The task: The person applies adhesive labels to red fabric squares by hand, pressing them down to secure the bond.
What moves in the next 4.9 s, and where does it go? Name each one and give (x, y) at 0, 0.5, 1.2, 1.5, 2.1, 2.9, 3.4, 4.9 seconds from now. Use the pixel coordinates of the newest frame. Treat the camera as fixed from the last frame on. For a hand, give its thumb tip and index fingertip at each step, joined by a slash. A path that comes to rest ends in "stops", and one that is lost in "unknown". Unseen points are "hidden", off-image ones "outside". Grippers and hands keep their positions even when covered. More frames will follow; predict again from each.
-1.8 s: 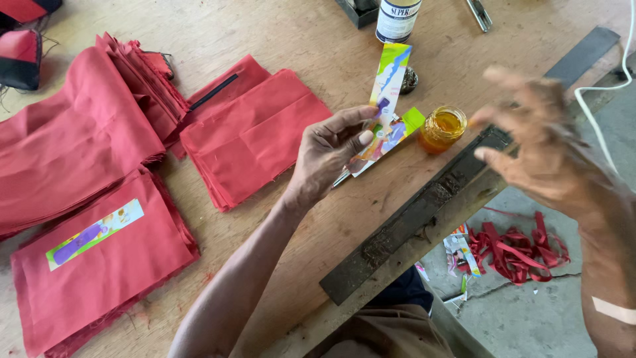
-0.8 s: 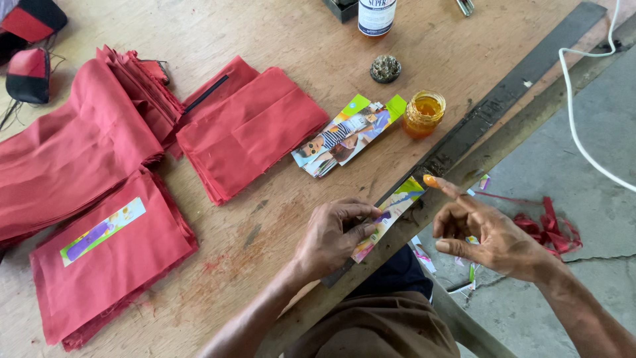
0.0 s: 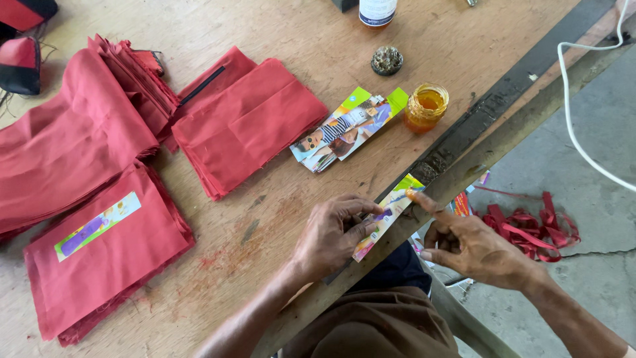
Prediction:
left hand: (376, 225)/(381, 211) (344, 227)/(344, 213) (326, 233)/(323, 225) (325, 234)/(323, 227) (320, 235)/(321, 227) (315, 236)/(312, 223) (356, 265)/(349, 245) (333, 252)/(326, 235)
right hand: (418, 259)/(415, 189) (397, 287)/(375, 219) (424, 256)/(424, 180) (425, 243)/(423, 175) (407, 258)/(388, 191) (402, 269)/(358, 231) (443, 235)/(409, 196) (395, 214)/(393, 194)

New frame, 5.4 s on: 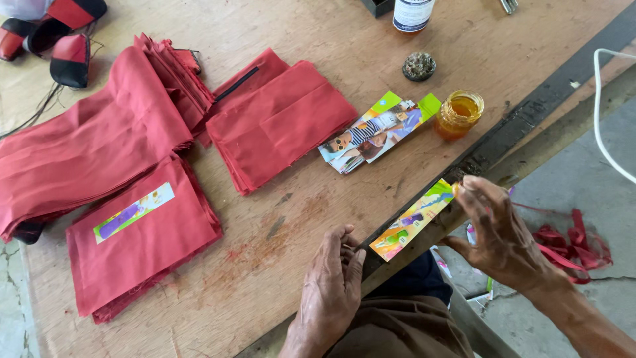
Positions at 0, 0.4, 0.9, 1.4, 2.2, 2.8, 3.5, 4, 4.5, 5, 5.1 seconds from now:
colorful printed paper label strip: (412, 220) (412, 220) (432, 198) (502, 144) (426, 184) (421, 179) (424, 170) (428, 168) (395, 168) (382, 176) (377, 180)
red fabric square with a crease: (282, 124) (282, 124) (282, 124) (282, 124) (282, 124) (288, 125) (290, 104) (267, 131) (295, 233) (298, 245) (299, 244)
left hand: (362, 256)/(351, 232) (357, 250)/(350, 228) (357, 253)/(346, 225) (364, 256)/(355, 230) (273, 169)/(279, 140) (278, 145)/(277, 140) (285, 152)/(268, 122) (248, 194)/(271, 151) (302, 302)/(315, 262) (313, 332)/(328, 299) (312, 323)/(318, 294)
right hand: (436, 246)/(459, 190) (410, 270)/(416, 216) (391, 238)/(395, 229) (536, 140)/(548, 132) (448, 207)/(443, 180) (448, 200)/(439, 171) (449, 189)/(440, 163) (456, 189)/(448, 159) (419, 184)/(411, 154) (402, 191)/(393, 164) (395, 196)/(385, 167)

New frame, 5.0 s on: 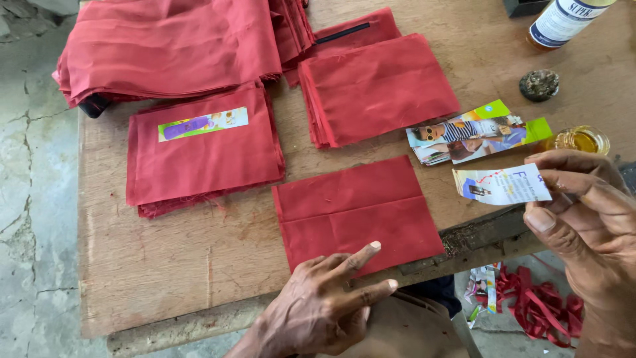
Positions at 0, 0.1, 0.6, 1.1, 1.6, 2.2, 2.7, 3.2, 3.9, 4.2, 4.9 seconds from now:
colorful printed paper label strip: (502, 185) (497, 188) (448, 214) (388, 206) (352, 193) stops
left hand: (356, 310)/(387, 286) (363, 302)/(380, 277) (329, 208)/(381, 208) (329, 225)/(322, 225) (306, 203)/(298, 205) (307, 204)/(300, 206) (309, 203)/(302, 204) (310, 200)/(304, 202) (311, 201)/(303, 202) (311, 202)/(301, 201) (263, 196)/(233, 176)
right hand: (529, 210)/(530, 178) (521, 213)/(521, 178) (514, 233)/(491, 192) (441, 197)/(442, 190) (388, 184)/(399, 175) (388, 183)/(398, 176) (390, 179)/(397, 173) (391, 182)/(397, 173) (455, 168)/(491, 118) (424, 190)/(438, 138) (425, 187)/(440, 135)

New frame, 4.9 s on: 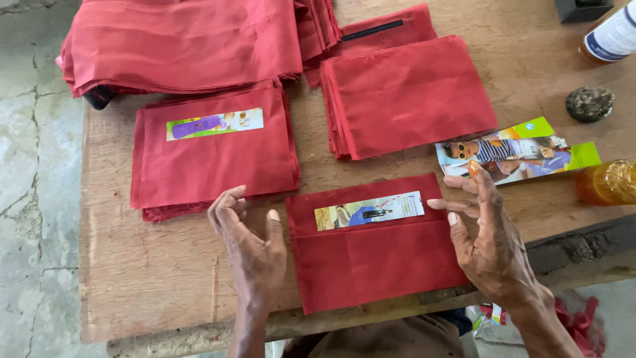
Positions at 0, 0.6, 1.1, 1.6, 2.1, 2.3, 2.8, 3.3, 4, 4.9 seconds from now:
left hand: (274, 212)/(243, 190) (324, 220)/(258, 186) (322, 223)/(260, 186) (320, 222)/(260, 183) (321, 225)/(260, 185) (317, 224)/(258, 187) (366, 253)/(375, 202) (327, 252)/(292, 216) (333, 258)/(299, 218) (334, 256)/(297, 219)
right hand: (451, 217)/(475, 164) (451, 216)/(473, 166) (454, 219)/(477, 167) (454, 220)/(477, 169) (327, 267)/(339, 204) (372, 245)/(391, 188) (435, 234)/(462, 180) (422, 231)/(437, 185) (432, 227)/(436, 187) (423, 234)/(423, 184)

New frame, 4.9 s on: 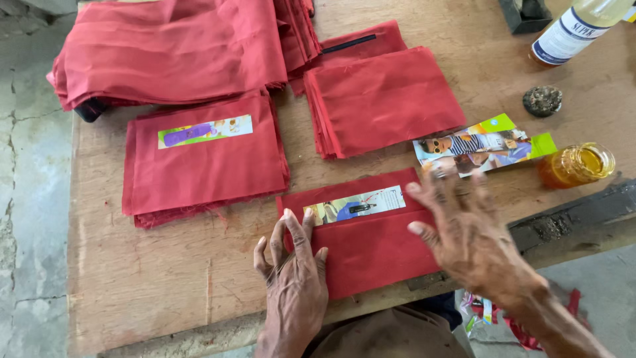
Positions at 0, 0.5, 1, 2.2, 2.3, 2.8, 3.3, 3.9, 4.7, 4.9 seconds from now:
colorful printed paper label strip: (355, 206) (355, 206) (355, 206) (355, 206) (355, 206) (359, 213) (377, 227) (344, 215) (372, 204) (379, 201)
red fabric square with a crease: (362, 237) (362, 237) (362, 237) (362, 237) (362, 237) (373, 245) (387, 266) (342, 257) (385, 240) (406, 226)
left hand: (323, 249)/(286, 212) (325, 249)/(289, 212) (378, 249)/(382, 198) (292, 227)/(272, 216) (289, 225)/(274, 219) (310, 227)/(280, 194) (337, 240)/(314, 195) (294, 227)/(231, 189) (383, 232)/(348, 142) (378, 225)/(349, 150)
right hand: (404, 222)/(401, 176) (399, 233)/(397, 180) (409, 228)/(404, 190) (439, 243)/(460, 187) (442, 255)/(456, 200) (418, 216)/(445, 155) (367, 238)/(346, 135) (368, 221)/(357, 127) (403, 242)/(405, 180) (422, 228)/(449, 152)

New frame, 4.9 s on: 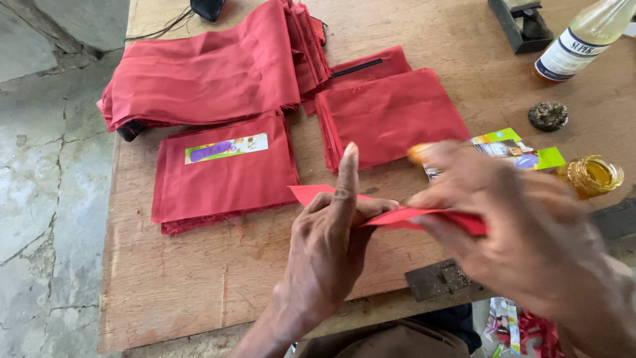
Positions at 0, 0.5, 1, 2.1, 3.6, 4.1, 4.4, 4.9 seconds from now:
colorful printed paper label strip: (380, 198) (396, 192) (232, 144) (223, 144) stops
red fabric square with a crease: (397, 216) (404, 204) (234, 173) (226, 169) stops
left hand: (376, 220)/(345, 148) (326, 223)/(291, 170) (177, 159)/(133, 129) (350, 201)/(345, 147) (372, 211)/(381, 168) (385, 214)/(388, 205) (399, 233)/(409, 212) (389, 246)/(406, 225)
right hand: (414, 220)/(431, 147) (490, 168)/(502, 107) (295, 134)/(304, 85) (389, 174)/(376, 137) (470, 224)/(414, 171) (472, 248)/(409, 183) (534, 228)/(522, 148) (527, 239)/(559, 179)

